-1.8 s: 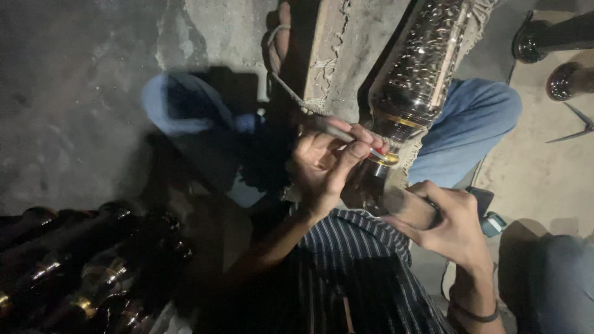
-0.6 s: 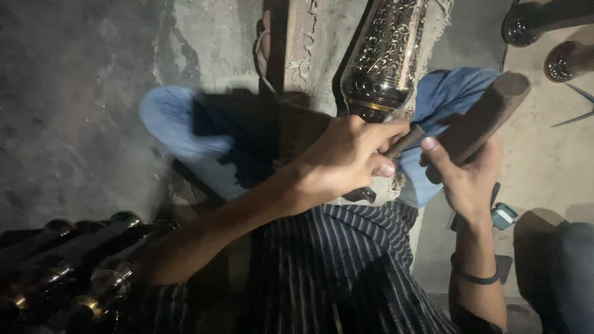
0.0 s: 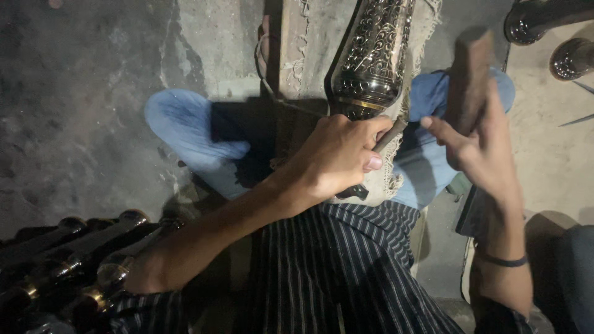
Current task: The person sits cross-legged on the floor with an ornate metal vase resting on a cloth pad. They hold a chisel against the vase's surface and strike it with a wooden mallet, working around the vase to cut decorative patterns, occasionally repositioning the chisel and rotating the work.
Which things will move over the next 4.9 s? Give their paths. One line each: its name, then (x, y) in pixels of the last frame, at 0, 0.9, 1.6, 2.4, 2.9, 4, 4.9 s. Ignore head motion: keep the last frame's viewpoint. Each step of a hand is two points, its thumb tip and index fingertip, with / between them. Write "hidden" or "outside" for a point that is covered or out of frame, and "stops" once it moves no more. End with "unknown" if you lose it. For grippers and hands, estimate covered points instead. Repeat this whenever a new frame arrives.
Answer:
metal chisel: (384, 140) (370, 140) (391, 150) (380, 144) (384, 149) (371, 143) (379, 146)
wooden mallet stick: (468, 91) (474, 86) (437, 143) (514, 65) (501, 88) (436, 99) (447, 124)
left hand: (384, 162)/(386, 140) (376, 158)/(375, 126) (386, 162)/(394, 156) (376, 160)/(388, 138) (378, 162)/(395, 139) (371, 154)/(375, 134) (372, 165)/(386, 136)
right hand: (434, 120)/(465, 94) (429, 126)/(451, 89) (410, 161)/(431, 123) (444, 128)/(465, 96) (450, 129)/(482, 100) (450, 131)/(428, 74) (442, 152)/(442, 100)

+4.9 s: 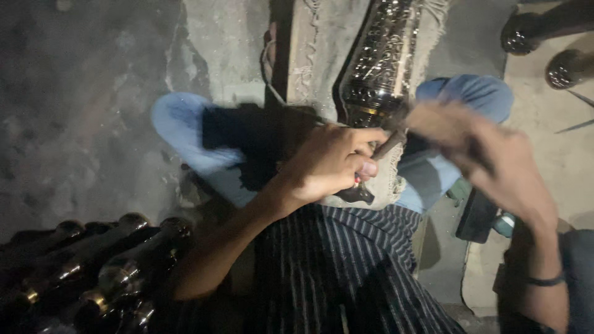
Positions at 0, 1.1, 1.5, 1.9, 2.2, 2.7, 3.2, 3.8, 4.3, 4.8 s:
metal chisel: (381, 150) (317, 121) (297, 101) (408, 70) (431, 94) (444, 106) (440, 107) (440, 108) (444, 120) (437, 108)
wooden mallet stick: (447, 130) (343, 221) (358, 202) (459, 154) (465, 138) (505, 125) (560, 131) (513, 149) (543, 140) (561, 132)
ornate engraved metal vase: (375, 83) (370, 80) (380, 72) stops
left hand: (375, 169)/(389, 141) (329, 132)/(319, 117) (300, 101)/(291, 88) (410, 99)/(434, 43) (413, 100)/(452, 70) (426, 115)/(477, 92) (416, 96)/(475, 84) (421, 108)/(469, 95) (417, 126)/(469, 103) (407, 112)/(448, 93)
right hand: (442, 157)/(443, 107) (350, 203)/(344, 195) (373, 210)/(363, 187) (429, 132)/(448, 132) (423, 137)/(427, 131) (473, 145)/(494, 132) (496, 151)/(558, 119) (462, 164)/(511, 144) (483, 150)/(555, 130) (509, 150)/(573, 107)

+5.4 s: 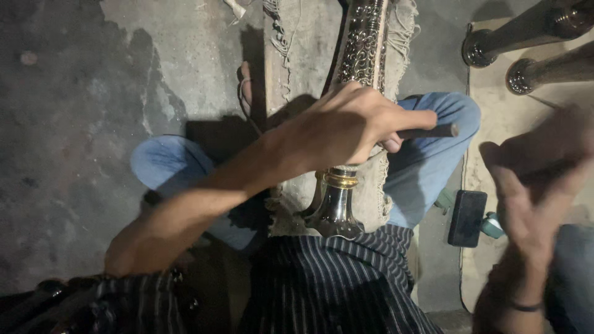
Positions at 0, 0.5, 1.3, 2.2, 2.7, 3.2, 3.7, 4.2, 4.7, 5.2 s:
metal chisel: (416, 133) (422, 145) (420, 135) (394, 120) (412, 140) (414, 140) (408, 139) (372, 120) (388, 125) (398, 145)
wooden mallet stick: (543, 144) (478, 164) (523, 137) (566, 118) (525, 157) (552, 163) (545, 143) (468, 108) (497, 109) (542, 159)
left hand: (388, 124)/(434, 117) (404, 147)/(459, 131) (380, 139)/(427, 122) (368, 128)/(393, 113) (394, 138)/(433, 126) (399, 143)/(443, 124) (387, 131)/(435, 123) (372, 124)/(380, 122) (363, 132)/(391, 119) (381, 137)/(415, 133)
right hand: (496, 165)/(565, 127) (446, 178)/(495, 147) (488, 168)/(531, 136) (508, 147)/(525, 102) (488, 168)/(525, 145) (502, 174)/(554, 141) (500, 153)/(586, 100) (511, 125)/(486, 62) (500, 147)/(521, 118) (488, 171)/(550, 141)

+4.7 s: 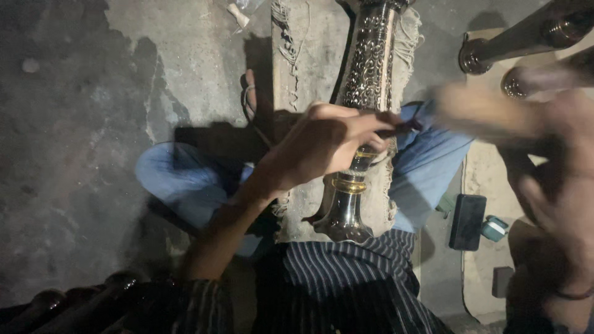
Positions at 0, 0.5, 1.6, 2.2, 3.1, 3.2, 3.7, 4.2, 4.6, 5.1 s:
metal chisel: (390, 131) (401, 150) (382, 137) (366, 131) (384, 142) (385, 144) (382, 149) (336, 128) (319, 130) (355, 128)
wooden mallet stick: (497, 114) (540, 162) (476, 131) (498, 64) (518, 122) (554, 145) (536, 132) (398, 73) (350, 90) (469, 117)
left hand: (366, 138)/(393, 124) (384, 142)/(418, 139) (379, 151)/(385, 142) (365, 139)/(369, 125) (373, 146)/(398, 136) (374, 148)/(401, 139) (368, 152)/(384, 145) (338, 133)/(348, 128) (323, 141)/(328, 141) (366, 143)/(363, 133)
right hand: (500, 151)/(520, 123) (488, 175)/(547, 145) (521, 156)/(504, 101) (480, 121)/(453, 84) (499, 169)/(543, 106) (504, 164)/(537, 112) (499, 151)/(476, 103) (445, 106)/(420, 76) (430, 95)/(383, 46) (428, 122)/(448, 115)

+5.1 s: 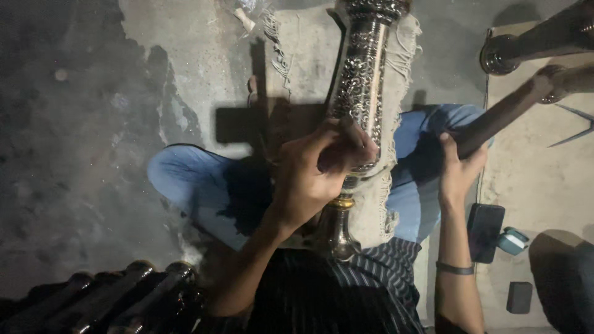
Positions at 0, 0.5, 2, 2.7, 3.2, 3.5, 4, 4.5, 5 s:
metal chisel: (355, 137) (363, 131) (415, 117) (393, 119) (365, 134) (361, 120) (389, 115) (415, 120) (394, 121)
wooden mallet stick: (492, 121) (504, 68) (551, 90) (571, 77) (457, 111) (495, 51) (510, 47) (553, 83) (477, 94)
left hand: (365, 153)/(362, 144) (367, 142)/(367, 118) (395, 131)/(424, 100) (375, 132)/(383, 118) (366, 134)/(372, 133) (366, 134)/(364, 123) (372, 126)/(385, 110) (396, 137)/(419, 109) (379, 129)/(391, 110)
right hand: (446, 125)/(468, 117) (494, 103)/(520, 72) (495, 135)/(543, 81) (513, 123)/(515, 79) (519, 143)/(491, 67) (520, 105)/(519, 35) (493, 103)/(511, 19) (481, 135)/(529, 67) (522, 125)/(524, 62)

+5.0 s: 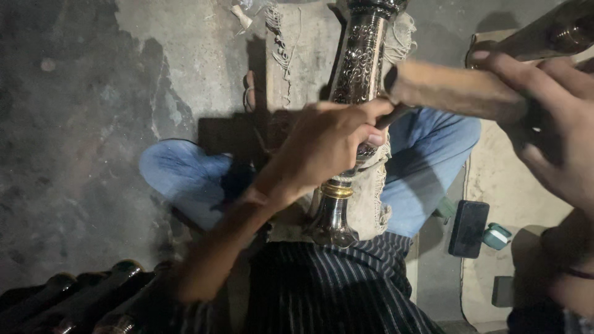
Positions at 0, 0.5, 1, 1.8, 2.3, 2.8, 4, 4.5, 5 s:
metal chisel: (387, 118) (359, 124) (344, 115) (348, 83) (401, 112) (405, 130) (349, 126) (330, 126) (336, 118)
wooden mallet stick: (464, 93) (426, 94) (462, 53) (475, 73) (528, 96) (476, 107) (387, 89) (471, 83) (450, 111)
left hand: (372, 126)/(384, 108) (350, 128)/(360, 118) (349, 126)/(343, 125) (356, 103)/(353, 104) (389, 135)/(409, 98) (390, 143)/(413, 114) (344, 132)/(352, 128) (335, 135)/(344, 133) (337, 130)/(339, 118)
right hand: (505, 123)/(507, 63) (487, 75)/(480, 65) (503, 92)/(488, 19) (444, 121)/(477, 71) (460, 135)/(488, 117) (483, 117)/(531, 91) (455, 89)/(407, 32) (480, 121)/(506, 63) (412, 122)/(437, 100)

